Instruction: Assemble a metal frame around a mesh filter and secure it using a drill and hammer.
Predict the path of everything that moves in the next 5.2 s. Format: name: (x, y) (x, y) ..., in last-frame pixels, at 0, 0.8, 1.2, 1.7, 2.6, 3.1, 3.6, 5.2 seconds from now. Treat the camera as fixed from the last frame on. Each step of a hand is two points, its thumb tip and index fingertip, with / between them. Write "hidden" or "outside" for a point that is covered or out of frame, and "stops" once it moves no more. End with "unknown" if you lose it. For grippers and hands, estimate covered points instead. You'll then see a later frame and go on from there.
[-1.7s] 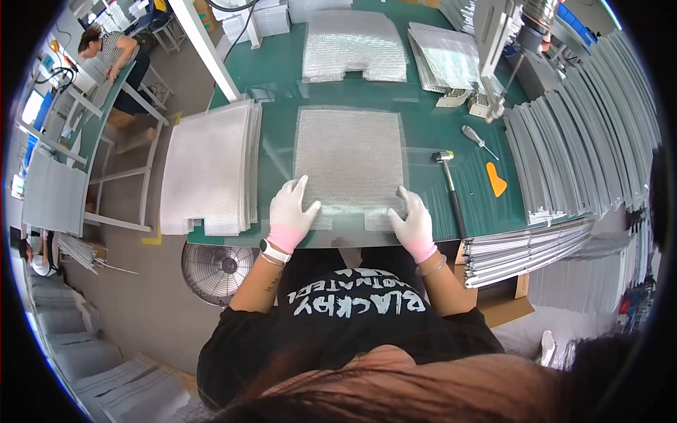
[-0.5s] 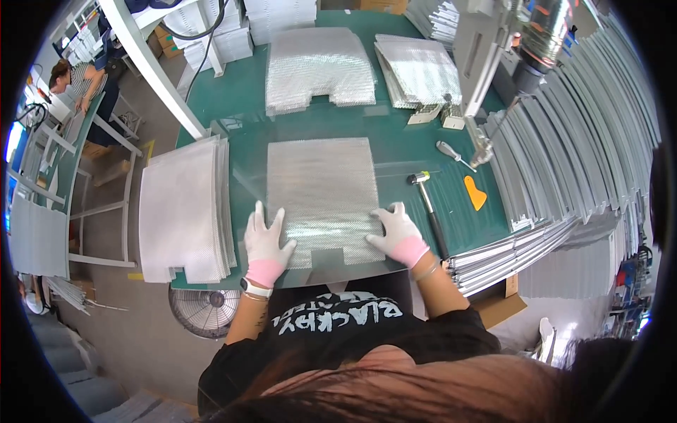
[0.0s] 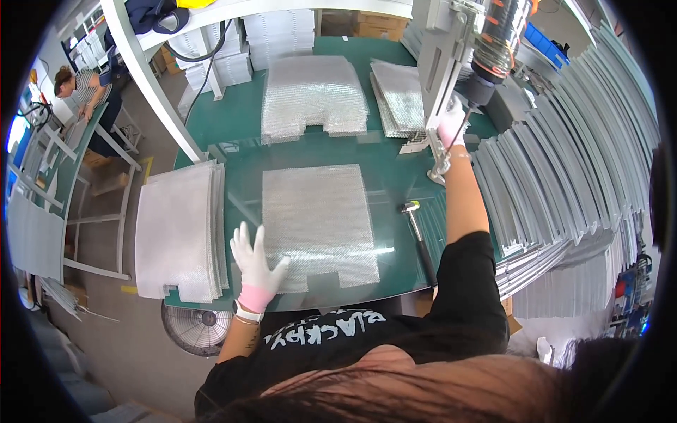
shiny notched mesh sheet: (404, 93) (320, 213) (319, 225) (320, 224) (321, 244) (323, 249) (325, 245) (336, 238)
olive-gray plastic latch: hidden hidden hidden hidden (342, 321) (335, 306) (330, 312) (340, 283)
left hand: (287, 258)/(269, 228) (286, 260)/(260, 230) (295, 257)/(276, 229) (292, 255)/(272, 224) (303, 299)/(311, 301) (317, 309)/(324, 303) (323, 308)/(328, 312) (343, 262)/(359, 246)
right hand: (431, 108)/(448, 99) (376, 263)/(396, 223) (364, 255)/(380, 226) (373, 236)/(377, 221) (344, 321)/(341, 313) (335, 308)/(331, 305) (353, 300)/(349, 306) (357, 318)/(359, 309)

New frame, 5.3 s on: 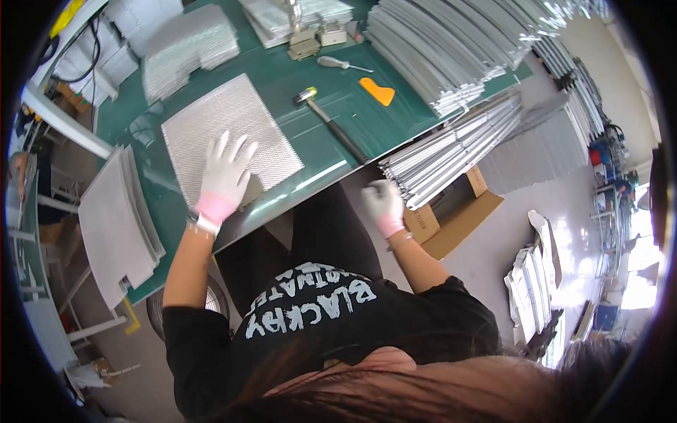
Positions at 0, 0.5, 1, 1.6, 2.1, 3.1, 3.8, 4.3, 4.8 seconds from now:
shiny notched mesh sheet: (228, 143) (220, 147) (220, 147) (220, 147) (229, 161) (212, 142) (226, 130) (194, 126) (149, 23)
olive-gray plastic latch: (252, 189) (236, 191) (236, 191) (236, 191) (232, 214) (229, 182) (253, 185) (238, 223) (177, 133)
bendable metal frame strip: hidden hidden (288, 227) (345, 206) (324, 208) (328, 203) (340, 211) (333, 232) (280, 152)
left hand: (251, 174)/(260, 149) (335, 243)/(333, 220) (116, 282)/(124, 252) (164, 217)/(202, 214) (273, 215)/(286, 208) (274, 151)/(287, 146) (196, 212)/(183, 184) (165, 269)/(159, 259) (112, 175)/(106, 172)
right hand: (367, 190)/(371, 188) (394, 199)/(383, 201) (455, 157)/(441, 156) (332, 36)/(324, 48) (291, 149)/(285, 158) (279, 147)/(272, 137) (305, 152)/(302, 150) (311, 173)/(298, 144) (252, 73)/(278, 85)

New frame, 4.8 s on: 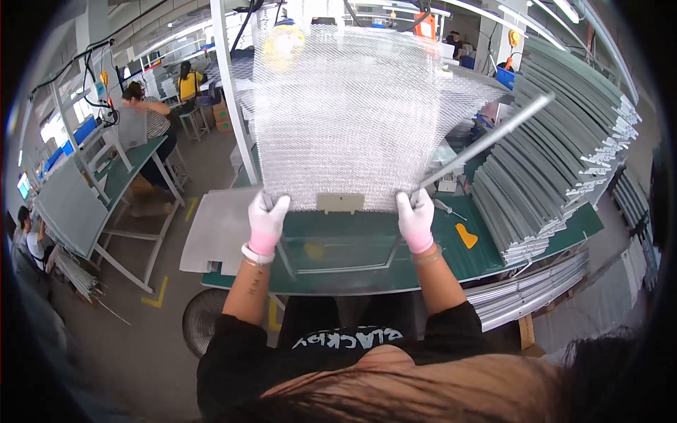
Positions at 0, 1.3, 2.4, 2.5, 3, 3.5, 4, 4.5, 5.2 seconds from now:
shiny notched mesh sheet: (347, 125) (342, 228) (347, 307) (345, 307) (340, 258) (349, 314) (347, 312) (340, 231) (340, 232)
olive-gray plastic latch: (341, 202) (340, 261) (341, 265) (341, 266) hidden hidden hidden (340, 246) (341, 251)
bendable metal frame strip: (397, 243) (399, 231) (407, 266) (405, 264) (436, 218) (411, 274) (410, 272) (393, 223) (398, 220)
left hand: (287, 196)/(282, 191) (291, 235)/(291, 220) (297, 286)/(302, 280) (297, 285)/(301, 280) (301, 281)/(299, 270) (336, 283)/(351, 275) (355, 276)/(360, 272) (277, 225)/(277, 216) (277, 222)/(276, 214)
right hand: (399, 192)/(410, 205) (401, 220)/(396, 209) (435, 281)/(426, 277) (434, 272)/(425, 271) (414, 208)/(415, 215) (433, 296)/(428, 293) (436, 296)/(426, 287) (402, 197)/(397, 196) (404, 203)/(431, 166)

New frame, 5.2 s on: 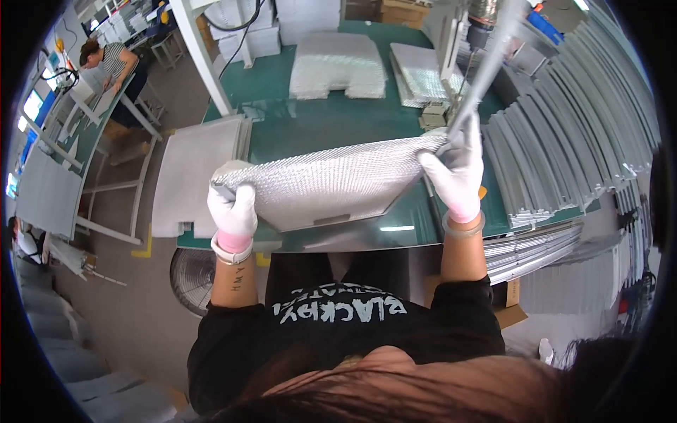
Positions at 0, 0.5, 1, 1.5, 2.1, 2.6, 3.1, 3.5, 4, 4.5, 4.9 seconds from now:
shiny notched mesh sheet: (330, 188) (326, 195) (313, 196) (310, 189) (314, 195) (311, 199) (319, 199) (318, 199) (314, 201) (303, 211) (349, 254)
olive-gray plastic latch: (332, 219) (331, 228) (318, 234) (314, 232) (316, 235) (312, 235) (318, 234) (319, 234) (315, 235) (305, 226) (343, 203)
bendable metal frame strip: (410, 184) (406, 201) (401, 208) (402, 205) (406, 206) (398, 209) (403, 209) (403, 208) (398, 211) (346, 188) (423, 247)
left hand: (246, 182)/(244, 173) (252, 183)/(250, 169) (264, 166)/(223, 142) (249, 148)/(230, 133) (242, 161)/(226, 146) (247, 162)/(228, 148) (252, 158)/(237, 143) (248, 163)/(233, 148) (246, 166)/(233, 150) (252, 203)/(232, 190) (278, 316)/(286, 292)
right hand: (419, 156)/(459, 113) (412, 166)/(387, 153) (360, 170)/(316, 151) (358, 157)/(312, 134) (319, 161)/(299, 145) (299, 166)/(254, 152) (305, 160)/(258, 149) (306, 161)/(260, 150) (308, 161)/(259, 152) (364, 208)/(323, 163) (437, 225)/(429, 210)

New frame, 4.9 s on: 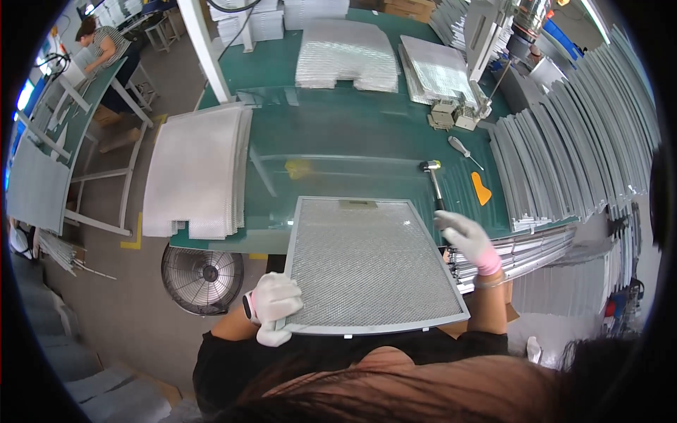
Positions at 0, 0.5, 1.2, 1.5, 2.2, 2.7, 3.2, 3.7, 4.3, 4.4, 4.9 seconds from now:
shiny notched mesh sheet: (362, 260) (366, 262) (364, 269) (365, 267) (365, 262) (385, 261) (300, 177) (348, 160) (344, 155) stops
olive-gray plastic latch: (358, 205) (360, 204) (358, 215) (359, 215) (367, 216) (386, 224) (336, 187) (287, 152) (284, 144) (285, 144) (278, 144)
bendable metal frame strip: (439, 255) (440, 256) (444, 262) (452, 264) (450, 270) (467, 266) (289, 159) (362, 122) (355, 119) stops
orange plastic scraper: (481, 190) (478, 185) (478, 210) (396, 204) (394, 211) (461, 186) (474, 200) stops
mallet with black grip and yellow tip: (438, 197) (438, 197) (438, 197) (438, 197) (438, 197) (438, 197) (435, 195) (474, 201) (537, 210) (501, 211) (559, 201)
left hand: (287, 325)/(296, 301) (274, 335)/(286, 303) (248, 331)/(269, 300) (252, 325)/(270, 296) (268, 316)/(281, 288) (300, 305)/(300, 289) (437, 186)/(452, 178) (444, 174)/(457, 138) (430, 177)/(443, 141) stops
right hand: (449, 231)/(441, 214) (471, 200)/(471, 187) (474, 202)/(476, 197) (404, 209)/(400, 204) (396, 215)/(391, 212) (466, 183)/(465, 169) (442, 213)/(455, 200) (453, 221)/(463, 206) (512, 240)/(529, 209) (500, 242)/(511, 209) (533, 233)/(549, 198)

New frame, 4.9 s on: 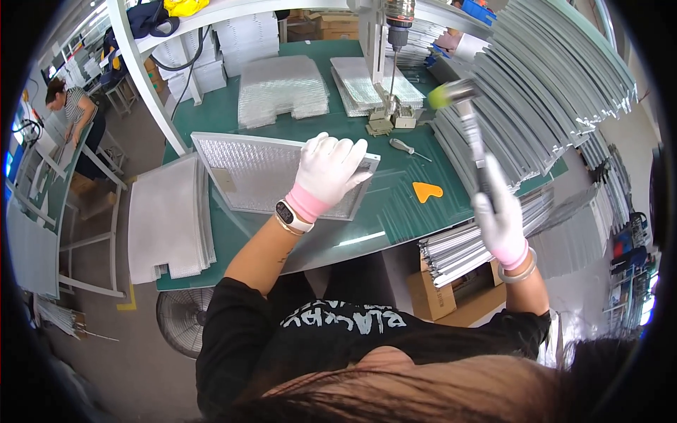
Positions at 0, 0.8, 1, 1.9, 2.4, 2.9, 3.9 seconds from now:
olive-gray plastic latch: (223, 180) (221, 182) (222, 179) (223, 176) (219, 180) (224, 174) (229, 166)
mallet with black grip and yellow tip: (477, 155) (419, 186) (402, 192) (393, 196) stops
orange drill with gray screw feeder: (384, 26) (384, 26) (384, 26) (451, 35) (399, 44) (380, 47) (357, 77)
left hand: (364, 174)/(364, 144) (372, 172)/(363, 147) (387, 166)/(365, 159) (387, 161)/(370, 164) (393, 161)/(370, 163) (382, 157)/(373, 157) (380, 163)/(379, 154)
right hand: (477, 199)/(482, 160) (434, 217)/(428, 188) (416, 212)/(411, 188) outside outside outside (420, 25)/(381, 14)

